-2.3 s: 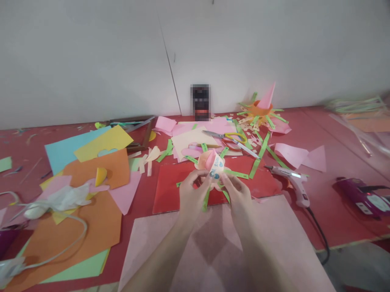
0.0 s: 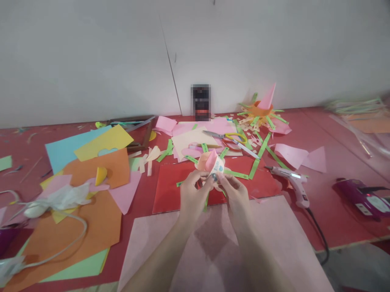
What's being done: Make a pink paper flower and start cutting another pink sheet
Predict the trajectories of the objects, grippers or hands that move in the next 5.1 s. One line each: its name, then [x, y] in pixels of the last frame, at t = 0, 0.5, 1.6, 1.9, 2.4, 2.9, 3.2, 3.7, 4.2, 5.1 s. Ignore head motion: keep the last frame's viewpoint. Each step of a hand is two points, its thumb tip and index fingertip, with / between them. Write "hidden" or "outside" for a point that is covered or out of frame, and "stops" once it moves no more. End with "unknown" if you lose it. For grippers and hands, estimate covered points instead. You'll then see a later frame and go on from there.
left hand: [212, 178]/[213, 180] [217, 178]/[216, 183] [214, 178]/[215, 182] [214, 178]/[215, 182] [217, 180]/[217, 185] [216, 180]/[216, 187] [216, 181]/[217, 187] [216, 181]/[215, 189] [216, 183]/[217, 184] [213, 180]/[215, 182]
right hand: [220, 175]/[217, 178] [224, 175]/[224, 182] [229, 172]/[220, 174] [233, 171]/[224, 171] [227, 166]/[222, 170] [228, 165]/[225, 169] [228, 166]/[223, 171] [226, 167]/[224, 177] [228, 166]/[224, 172] [223, 178]/[220, 178]

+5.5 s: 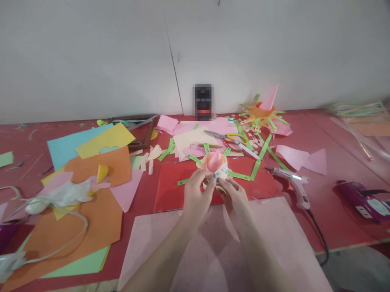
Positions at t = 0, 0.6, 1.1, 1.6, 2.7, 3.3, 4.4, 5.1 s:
pink hot glue gun: [296, 182] [296, 182] [296, 182] [296, 182] [296, 182] [295, 179] hidden [254, 162]
left hand: [213, 178]/[215, 183] [214, 179]/[216, 186] [213, 179]/[215, 185] [214, 178]/[215, 185] [216, 181]/[215, 181] [209, 174]/[209, 175] [212, 176]/[206, 164] [222, 181]/[209, 159]
right hand: [220, 180]/[219, 178] [225, 176]/[224, 178] [219, 181]/[218, 180] [224, 178]/[224, 180] [243, 181]/[242, 183] [299, 185]/[304, 187] unknown

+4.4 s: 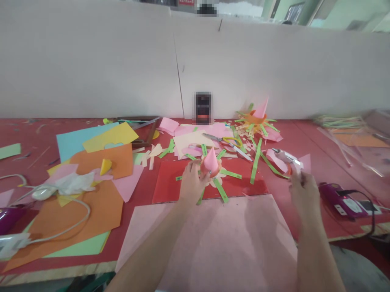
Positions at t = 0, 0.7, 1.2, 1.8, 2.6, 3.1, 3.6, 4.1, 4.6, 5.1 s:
pink hot glue gun: hidden [244, 160] [242, 159] [240, 158] [239, 159] [235, 156] [234, 158] stops
left hand: [208, 172]/[203, 162] [216, 177]/[205, 157] [207, 178]/[197, 155] [211, 178]/[201, 148] [210, 179]/[201, 151] [211, 179]/[202, 152] [216, 175]/[200, 149] [214, 174]/[203, 149] [214, 176]/[203, 150] [214, 178]/[204, 151]

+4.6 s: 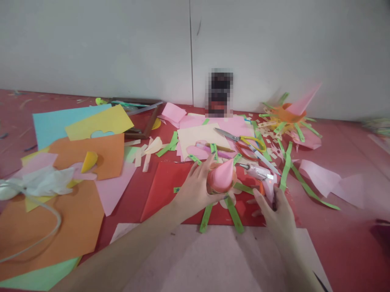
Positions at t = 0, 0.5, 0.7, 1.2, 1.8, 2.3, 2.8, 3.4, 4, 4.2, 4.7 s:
pink hot glue gun: [263, 177] [263, 177] [263, 178] [282, 188] [273, 197] [266, 197] [262, 197] [260, 196] [265, 196] stops
left hand: [229, 196]/[216, 155] [228, 198]/[218, 158] [228, 202]/[218, 160] [214, 186]/[215, 186] [226, 196]/[222, 195] [223, 194]/[220, 196] [221, 193]/[217, 196] [221, 193]/[218, 196] [223, 194]/[219, 197] [222, 194]/[218, 197] [225, 195]/[222, 194]
right hand: [254, 192]/[262, 190] [254, 193]/[262, 188] [254, 192]/[262, 189] [271, 204]/[282, 200] [266, 214]/[280, 205] [265, 214]/[277, 203] [264, 212]/[274, 200] [267, 214]/[269, 201] [268, 213]/[278, 201] stops

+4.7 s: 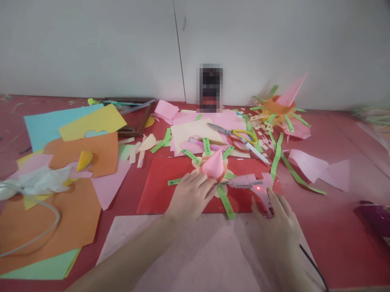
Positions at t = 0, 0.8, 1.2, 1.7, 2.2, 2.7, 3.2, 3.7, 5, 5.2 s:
pink cone paper flower with green strips: [214, 170] [214, 169] [214, 170] [214, 170] [214, 172] [221, 173] [230, 175] [241, 167] [213, 167] [217, 174]
pink hot glue gun: [255, 184] [256, 185] [257, 184] [258, 184] [264, 184] [283, 184] [317, 192] [329, 196] [314, 190] [314, 190]
left hand: [215, 186]/[213, 185] [215, 184]/[215, 186] [214, 184]/[215, 188] [216, 185]/[215, 187] [210, 153]/[216, 142] [219, 151]/[223, 149] [221, 154]/[232, 155] [194, 160]/[218, 154] [214, 157]/[218, 156] [214, 165]/[219, 164]
right hand: [257, 201]/[267, 189] [257, 201]/[267, 189] [256, 201]/[268, 189] [256, 201]/[269, 189] [259, 198]/[273, 189] [271, 197]/[280, 196] [293, 201]/[301, 210] [301, 204]/[308, 212] [292, 201]/[298, 212] [292, 201]/[298, 213]

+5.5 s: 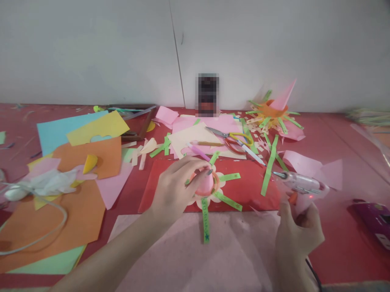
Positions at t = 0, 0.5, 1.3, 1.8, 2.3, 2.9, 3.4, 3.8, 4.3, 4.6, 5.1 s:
pink cone paper flower with green strips: [205, 183] [213, 169] [209, 171] stops
pink hot glue gun: [304, 187] [302, 187] [299, 187] [258, 181] [249, 183] [247, 182] [245, 182] [246, 182] [248, 183] stops
left hand: [206, 171]/[209, 170] [214, 152]/[217, 151] [209, 158]/[210, 157] [210, 183]/[213, 182] [209, 183]/[209, 184] stops
right hand: [284, 198]/[290, 210] [283, 198]/[289, 200] [281, 197]/[288, 201] [251, 196]/[264, 187] [249, 196]/[259, 186] [248, 197]/[257, 186] [248, 197]/[255, 186] [248, 198]/[255, 186] [250, 199]/[256, 186] stops

